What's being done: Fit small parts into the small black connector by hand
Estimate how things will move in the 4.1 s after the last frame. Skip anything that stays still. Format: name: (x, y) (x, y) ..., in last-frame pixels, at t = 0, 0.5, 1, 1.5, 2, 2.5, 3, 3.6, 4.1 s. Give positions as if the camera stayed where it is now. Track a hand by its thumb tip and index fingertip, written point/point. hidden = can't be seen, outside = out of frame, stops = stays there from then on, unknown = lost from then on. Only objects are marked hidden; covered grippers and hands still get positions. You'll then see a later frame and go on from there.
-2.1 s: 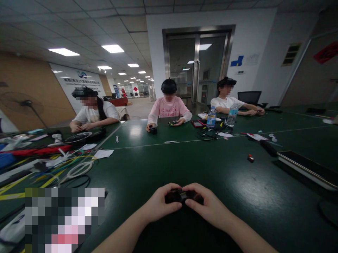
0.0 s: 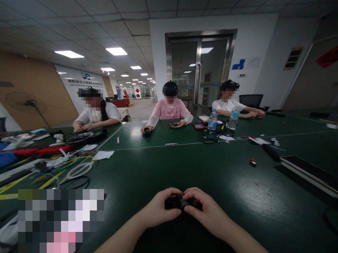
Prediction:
small grey metal part: (184, 203) (184, 203) (184, 202) (189, 191) (198, 179) (207, 175) stops
right hand: (187, 209)/(183, 203) (187, 208)/(182, 203) (186, 208)/(182, 202) (190, 194)/(186, 189) (200, 181)/(199, 175) (209, 175)/(208, 172) stops

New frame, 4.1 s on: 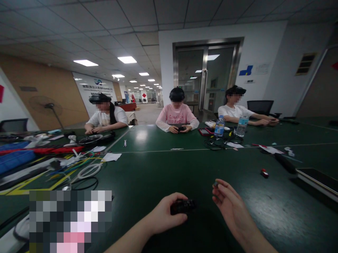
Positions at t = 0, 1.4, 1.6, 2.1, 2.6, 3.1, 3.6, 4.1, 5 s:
small grey metal part: (216, 184) (214, 185) (214, 185) (213, 185) (213, 185) (213, 185) (213, 185) (213, 184) (204, 189)
right hand: (218, 184)/(217, 181) (216, 185)/(215, 181) (216, 185)/(215, 181) (216, 185)/(214, 181) (216, 184)/(214, 181) (216, 185)/(214, 181) (215, 185)/(214, 181) (215, 185)/(214, 181) (204, 193)/(203, 187)

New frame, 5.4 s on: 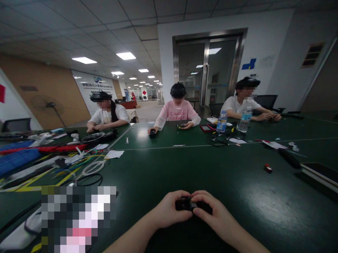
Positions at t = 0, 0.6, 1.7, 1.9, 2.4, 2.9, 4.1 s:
small black connector: (186, 204) (187, 204) (187, 202) (187, 201) (189, 202) (192, 208) (190, 206)
right hand: (194, 209)/(189, 204) (197, 210)/(192, 206) (199, 210)/(193, 205) (200, 209)/(193, 202) (199, 209)/(193, 195) (201, 215)/(194, 198) (199, 212)/(192, 202)

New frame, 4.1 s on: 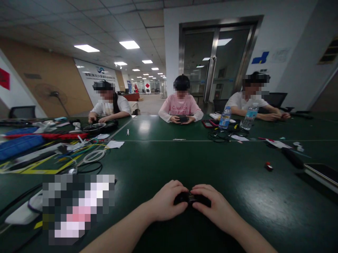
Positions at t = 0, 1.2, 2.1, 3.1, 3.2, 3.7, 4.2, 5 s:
small grey metal part: (191, 198) (191, 199) (191, 197) (209, 178) (212, 175) (212, 177) (212, 176) (205, 183)
left hand: (186, 206)/(191, 195) (186, 206)/(190, 196) (187, 209)/(189, 190) stops
right hand: (195, 205)/(189, 195) (195, 204)/(189, 196) (195, 203)/(189, 195) (208, 181)/(206, 174) (210, 180)/(208, 171) (213, 180)/(211, 171) (214, 180)/(212, 171) (207, 184)/(203, 177)

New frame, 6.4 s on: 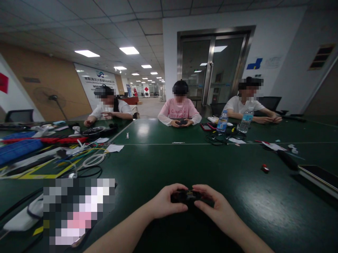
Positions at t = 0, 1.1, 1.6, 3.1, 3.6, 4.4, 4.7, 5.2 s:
right hand: (196, 202)/(191, 188) (197, 202)/(189, 190) (196, 203)/(190, 192) (197, 205)/(189, 194) (194, 205)/(189, 195) (193, 205)/(189, 199) (194, 206)/(189, 197) (194, 207)/(190, 200)

